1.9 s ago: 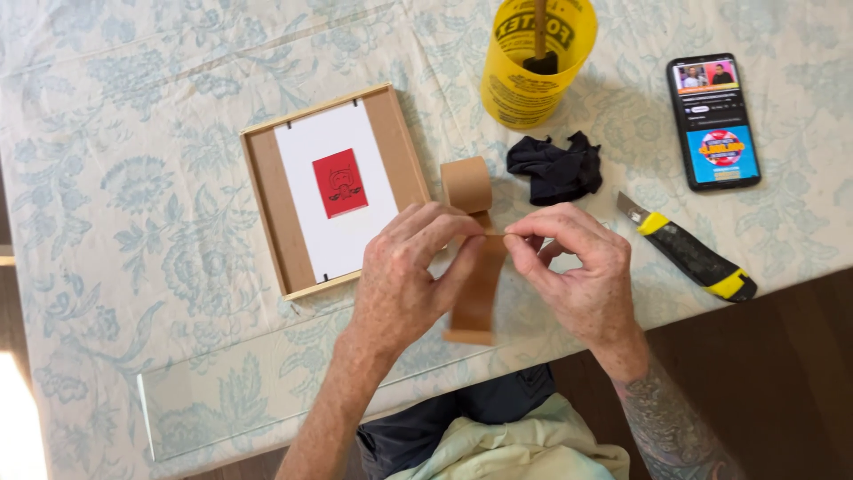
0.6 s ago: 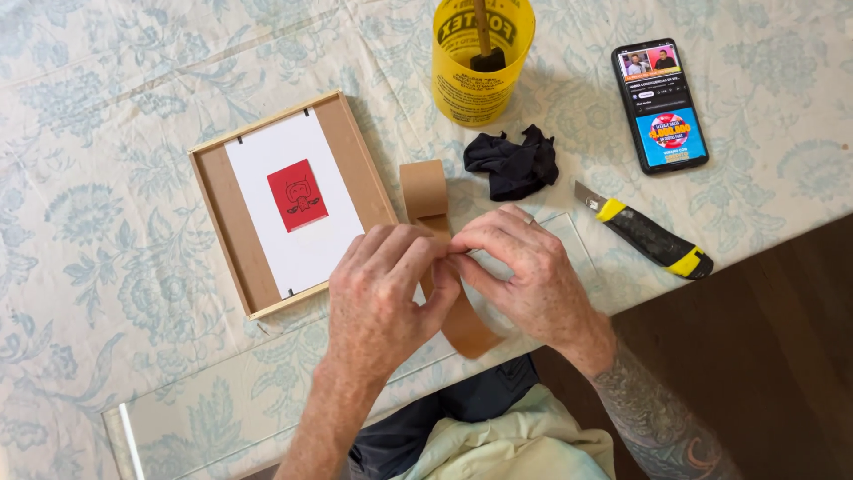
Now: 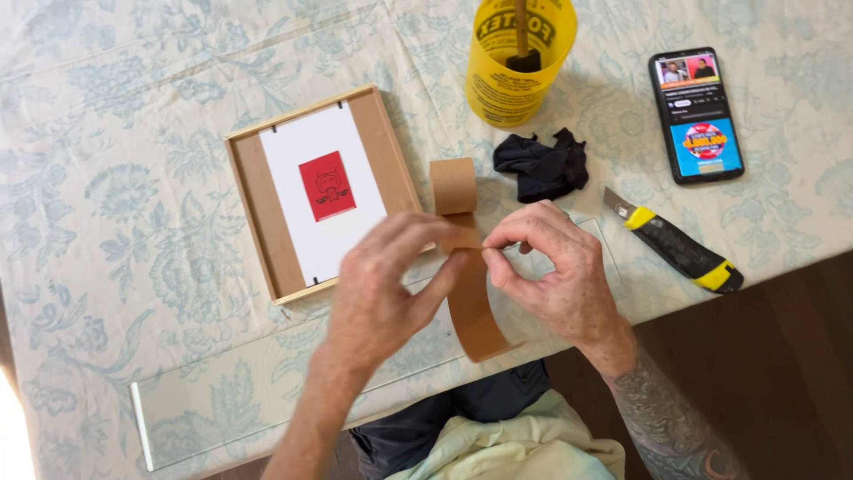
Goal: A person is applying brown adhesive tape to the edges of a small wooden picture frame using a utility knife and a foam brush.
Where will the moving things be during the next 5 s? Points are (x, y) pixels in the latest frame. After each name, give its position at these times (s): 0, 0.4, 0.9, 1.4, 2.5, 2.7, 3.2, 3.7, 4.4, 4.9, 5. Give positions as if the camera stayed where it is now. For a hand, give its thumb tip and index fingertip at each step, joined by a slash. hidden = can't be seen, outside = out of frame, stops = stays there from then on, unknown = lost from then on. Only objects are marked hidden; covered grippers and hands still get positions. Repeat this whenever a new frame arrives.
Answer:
brown paper tape strip: (472, 309) (488, 311) (473, 303) (459, 308) (461, 286) (452, 291) (447, 290) (438, 289) (442, 285) (442, 300) (438, 303)
black and yellow utility knife: (674, 244) (674, 244) (669, 233) (661, 231) (558, 217) (556, 216) (553, 213) (565, 217) (560, 219) (612, 203) (585, 227)
left hand: (449, 253)/(455, 243) (468, 254)/(471, 253) (439, 256)/(445, 252) (439, 257)/(434, 237) (477, 280)/(456, 237) (471, 262)/(455, 238) (472, 261)/(453, 240) (471, 257)/(453, 248) (474, 258)/(458, 252) (471, 271)/(462, 242) (468, 271)/(459, 238)
right hand: (484, 244)/(488, 245) (476, 245)/(475, 248) (633, 222)/(643, 205) (636, 250)/(645, 203) (536, 227)/(520, 201) (532, 225)/(516, 203) (535, 227)/(519, 199) (548, 226)/(534, 200) (544, 231)/(529, 205) (595, 228)/(591, 189) (576, 244)/(566, 209)

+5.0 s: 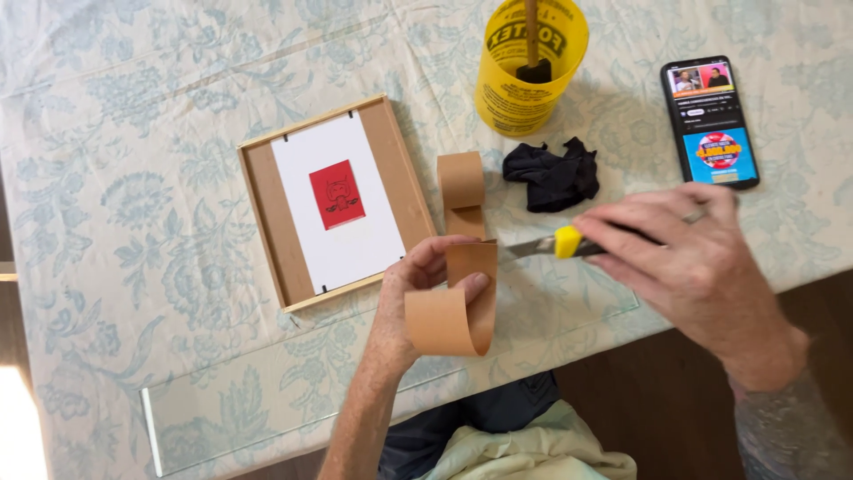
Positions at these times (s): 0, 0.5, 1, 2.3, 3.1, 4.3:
brown paper tape strip: (453, 311) (465, 302) (453, 291) (457, 299) (463, 268) (386, 382)
roll of brown paper tape: (461, 179) (461, 179) (461, 179) (461, 179) (461, 179) (424, 154)
black and yellow utility knife: (606, 237) (568, 229) (567, 231) (565, 231) (682, 225) hidden
left hand: (485, 279)/(475, 245) (488, 288)/(480, 250) (480, 266)/(473, 259) (487, 278)/(478, 263) (475, 259)/(463, 187) (381, 319)/(354, 295)
right hand: (596, 253)/(586, 218) (544, 241)/(528, 217) (544, 249)/(528, 217) (538, 241)/(525, 221) (660, 240)/(676, 191) (444, 121)/(454, 122)

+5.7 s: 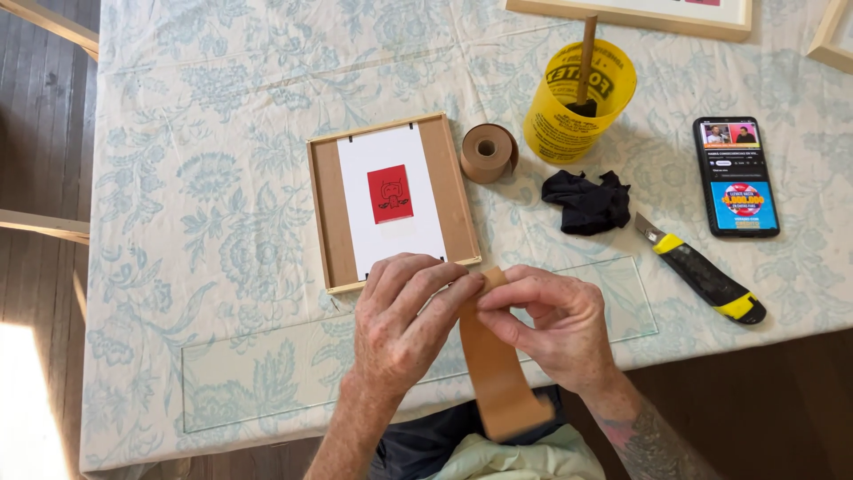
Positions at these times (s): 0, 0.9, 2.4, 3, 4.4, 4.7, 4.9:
brown paper tape strip: (494, 363) (510, 301) (433, 330) (455, 327) (455, 327) (455, 327) (428, 331)
foam brush with wooden handle: (586, 69) (586, 69) (586, 69) (581, 67) (713, 32) (650, 210) (549, 277)
left hand: (464, 283)/(480, 280) (412, 414)/(437, 362) (334, 363)/(342, 358) (594, 152)/(531, 54) (601, 149)/(540, 40) (468, 212)/(446, 184) (352, 333)/(328, 329)
right hand: (476, 316)/(479, 301) (590, 264)/(580, 251) (457, 334)/(450, 304) (568, 73)/(601, 66) (767, 5)/(757, 3) (699, 206)/(670, 186) (571, 263)/(565, 255)

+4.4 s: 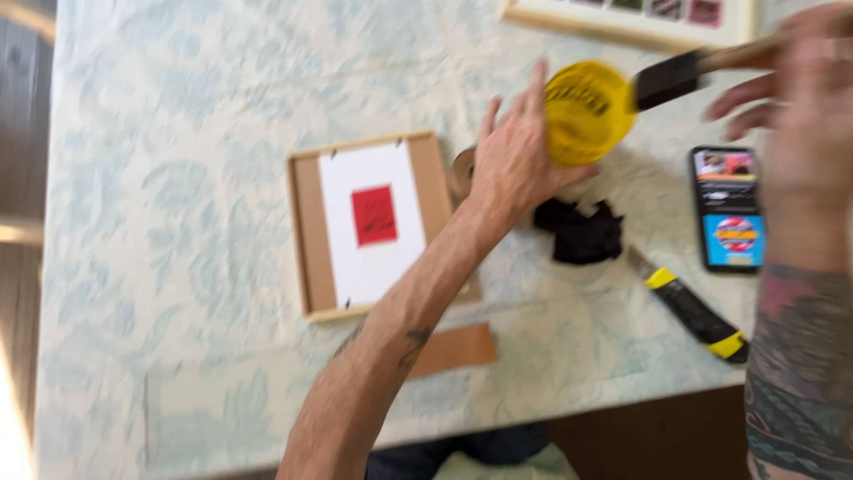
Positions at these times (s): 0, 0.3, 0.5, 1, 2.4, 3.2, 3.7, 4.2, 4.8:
brown paper tape strip: (443, 351) (443, 351) (410, 355) (389, 349) (418, 354) (415, 356) (370, 370) (379, 367) (407, 360)
foam brush with wooden handle: (720, 63) (644, 241) (538, 318) (422, 378) (547, 352) (556, 363) (415, 365) (432, 382) (514, 362)
left hand: (597, 176)/(539, 60) (456, 249)/(432, 219) (328, 368)/(302, 363) (339, 390)/(334, 384) stops
right hand: (781, 42)/(769, 37) (695, 244)/(666, 218) (563, 308)/(557, 297) (424, 386)/(431, 372) (542, 354)/(548, 346) (550, 364)/(557, 353) (406, 377)/(408, 361) (426, 400)/(418, 382) (513, 364)/(510, 357)

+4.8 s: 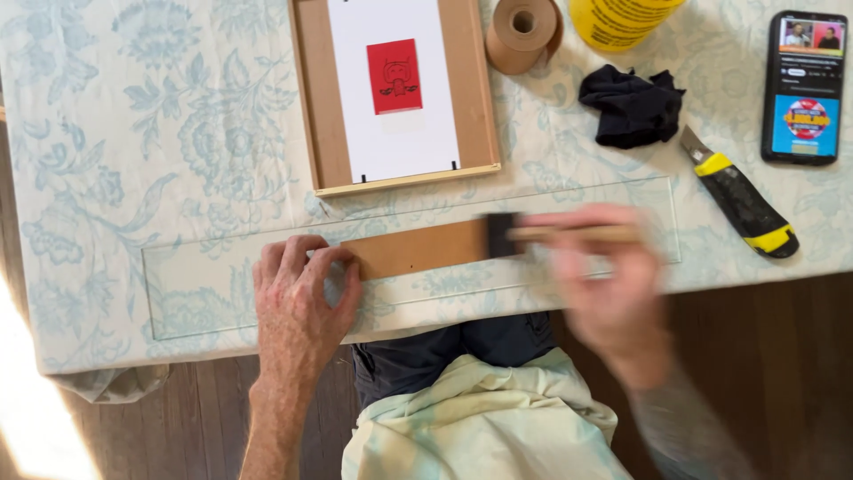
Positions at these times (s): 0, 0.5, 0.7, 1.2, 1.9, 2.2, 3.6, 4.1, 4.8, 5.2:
brown paper tape strip: (426, 248) (432, 250) (432, 250) (427, 254) (419, 261) hidden (418, 251) (443, 239) (391, 198) (414, 177)
foam brush with wooden handle: (557, 235) (679, 209) (509, 197) (297, 275) (318, 260) (268, 282) hidden outside stops
left hand: (351, 268)/(345, 260) (379, 276)/(370, 265) (501, 308)/(462, 263) (517, 295)/(472, 275) (506, 300)/(458, 253) (509, 300)/(472, 288) (444, 279)/(457, 290) (444, 256)/(435, 254) (370, 255)/(306, 208) (303, 211)/(271, 153)
right hand: (560, 232)/(557, 225) (677, 209)/(674, 184) (496, 203)/(493, 185) (287, 295)/(292, 269) (307, 274)/(314, 265) (268, 299)/(269, 280) (560, 279)/(573, 190) (497, 274)/(516, 240) (399, 210)/(404, 192) (490, 150)/(492, 133)

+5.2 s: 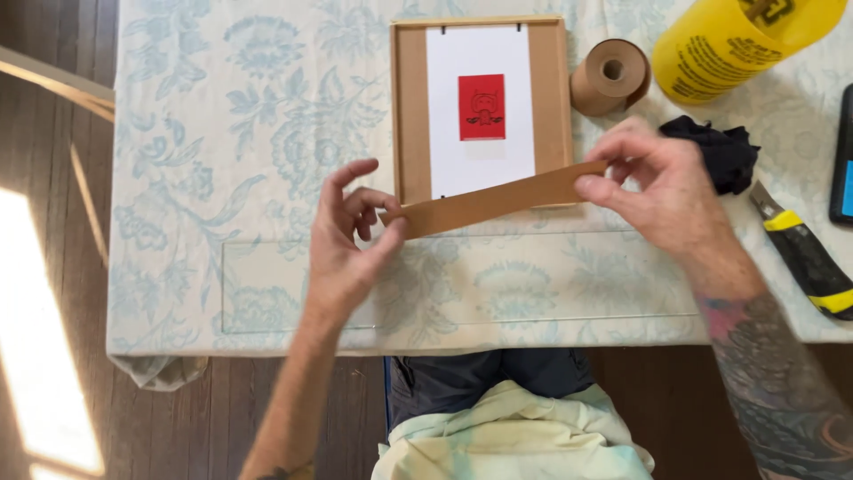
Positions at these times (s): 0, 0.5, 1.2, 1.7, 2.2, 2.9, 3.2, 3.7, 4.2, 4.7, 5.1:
brown paper tape strip: (496, 201) (484, 185) (485, 187) (484, 188) (484, 188) (490, 186) stops
left hand: (396, 224)/(374, 167) (410, 187)/(400, 129) (411, 183)/(407, 137) (410, 183)/(408, 138) (411, 182)/(409, 136) (410, 186)/(410, 137) (413, 185)/(412, 137) (401, 185)/(407, 137) (405, 193)/(409, 137) (408, 183)/(408, 137) (404, 189)/(408, 138)
right hand: (582, 184)/(586, 168) (560, 182)/(564, 173) (563, 191)/(568, 178) (562, 192)/(566, 178) (564, 200)/(566, 178) (576, 196)/(592, 170) (576, 202)/(588, 175) (574, 202)/(592, 176) (579, 203)/(595, 173) stops

